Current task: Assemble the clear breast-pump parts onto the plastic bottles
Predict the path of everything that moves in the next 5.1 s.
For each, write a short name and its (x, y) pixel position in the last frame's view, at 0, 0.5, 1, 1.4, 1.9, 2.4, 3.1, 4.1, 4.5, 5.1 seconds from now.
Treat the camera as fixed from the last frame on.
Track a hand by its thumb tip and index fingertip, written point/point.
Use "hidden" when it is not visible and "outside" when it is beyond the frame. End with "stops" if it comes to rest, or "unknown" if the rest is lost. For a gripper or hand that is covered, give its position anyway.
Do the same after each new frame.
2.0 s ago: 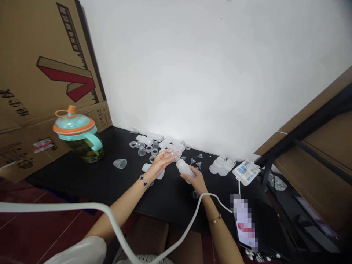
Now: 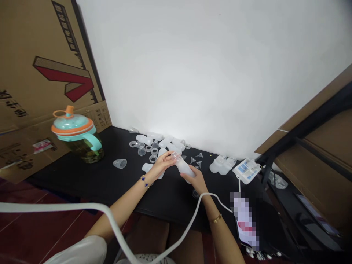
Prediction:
frosted plastic baby bottle: (185, 167) (185, 167) (185, 168) (185, 167) (184, 168) (184, 168) (184, 167) (184, 169) (183, 169) (183, 174)
clear dome bottle cap: (177, 158) (177, 158) (177, 158) (177, 158) (177, 158) (177, 158) (177, 158) (177, 159) (178, 159) (182, 163)
left hand: (176, 160)/(176, 154) (177, 160)/(177, 154) (176, 160)/(175, 154) (177, 160)/(177, 155) (177, 160)/(177, 155) (177, 161)/(177, 156) (177, 160)/(177, 156) (178, 161)/(177, 156) (178, 162)/(178, 157) (183, 169)/(184, 159)
right hand: (182, 173)/(182, 167) (181, 173)/(182, 167) (181, 173)/(182, 167) (181, 173)/(182, 167) (181, 174)/(181, 167) (180, 173)/(181, 167) (181, 172)/(181, 168) (181, 173)/(181, 168) (180, 174)/(181, 168) (177, 178)/(188, 157)

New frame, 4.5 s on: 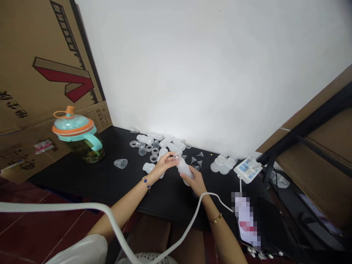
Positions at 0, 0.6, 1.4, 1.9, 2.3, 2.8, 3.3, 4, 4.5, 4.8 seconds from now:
frosted plastic baby bottle: (184, 169) (184, 174) (184, 174) (183, 175) (183, 175) (183, 174) (182, 174) (182, 175) (187, 172) (202, 165)
clear dome bottle cap: (179, 158) (183, 163) (186, 168) (185, 169) (185, 169) (184, 168) (184, 169) (184, 171) (190, 167) (207, 160)
left hand: (179, 162)/(178, 157) (183, 169)/(185, 158) (186, 174)/(188, 163) (187, 175)/(188, 165) (187, 175)/(188, 165) (187, 175)/(188, 164) (187, 174)/(187, 166) (186, 175)/(188, 168) (186, 176)/(187, 163) (188, 184)/(193, 175)
right hand: (181, 173)/(181, 168) (178, 178)/(189, 157) (180, 177)/(187, 159) (181, 177)/(185, 162) (181, 177)/(186, 161) (181, 176)/(186, 160) (180, 177)/(185, 161) (180, 177)/(184, 163) (183, 175)/(191, 160) (199, 165)/(210, 155)

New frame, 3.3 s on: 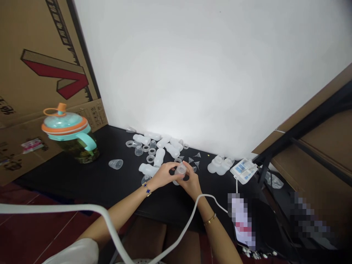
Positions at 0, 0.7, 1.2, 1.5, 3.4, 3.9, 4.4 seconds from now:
frosted plastic baby bottle: (179, 175) (179, 176) (184, 172) (199, 166) (218, 168) (222, 173) (222, 173)
clear dome bottle cap: (181, 170) (181, 171) (187, 168) (204, 161) (223, 162) (229, 165) (229, 165)
left hand: (183, 175)/(184, 167) (183, 176)/(185, 169) (183, 177)/(184, 163) (185, 185)/(190, 176) unknown
right hand: (176, 178)/(182, 162) (177, 178)/(181, 164) (180, 176)/(188, 160) (196, 166)/(207, 155) (208, 162)/(211, 159) (193, 168)/(191, 163) (196, 171)/(192, 167)

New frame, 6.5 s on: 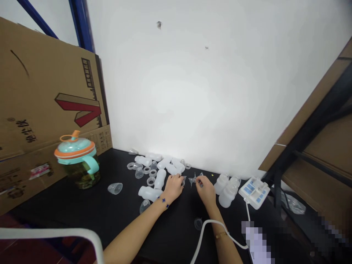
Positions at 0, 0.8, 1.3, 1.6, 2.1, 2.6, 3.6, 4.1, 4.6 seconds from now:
translucent screw collar ring: hidden hidden hidden (156, 159) (151, 161) (173, 172) (186, 176) (188, 177) (185, 174)
left hand: (182, 186)/(184, 181) (170, 168)/(170, 165) (155, 169)/(155, 166) (159, 157)/(159, 155) (153, 161)/(152, 160) (176, 176)/(175, 174) (188, 176)/(185, 176) (190, 183)/(189, 171) (188, 179)/(187, 168)
right hand: (198, 180)/(196, 181) (199, 178)/(198, 178) (196, 179)/(195, 179) (195, 180)/(194, 180) (192, 180)/(191, 181) (192, 183)/(190, 179) (196, 177)/(198, 178) (197, 177)/(199, 179) (192, 179)/(193, 179)

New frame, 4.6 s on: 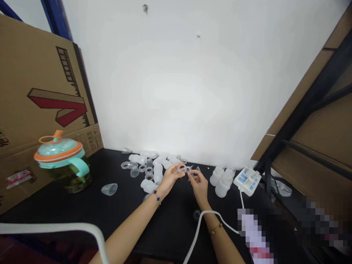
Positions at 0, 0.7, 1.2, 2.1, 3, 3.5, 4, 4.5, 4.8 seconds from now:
left hand: (185, 174)/(183, 163) (177, 162)/(181, 164) (176, 163)/(182, 164) (176, 163)/(180, 164) (176, 162)/(182, 165) (179, 164)/(183, 169) (181, 167)/(186, 170) stops

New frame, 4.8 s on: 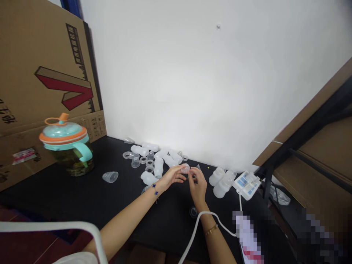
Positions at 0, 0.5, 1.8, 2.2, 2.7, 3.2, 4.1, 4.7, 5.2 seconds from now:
left hand: (185, 165)/(187, 168) (185, 166)/(187, 169) (186, 165)/(186, 172) (189, 172)/(188, 171) (186, 172)/(187, 171) stops

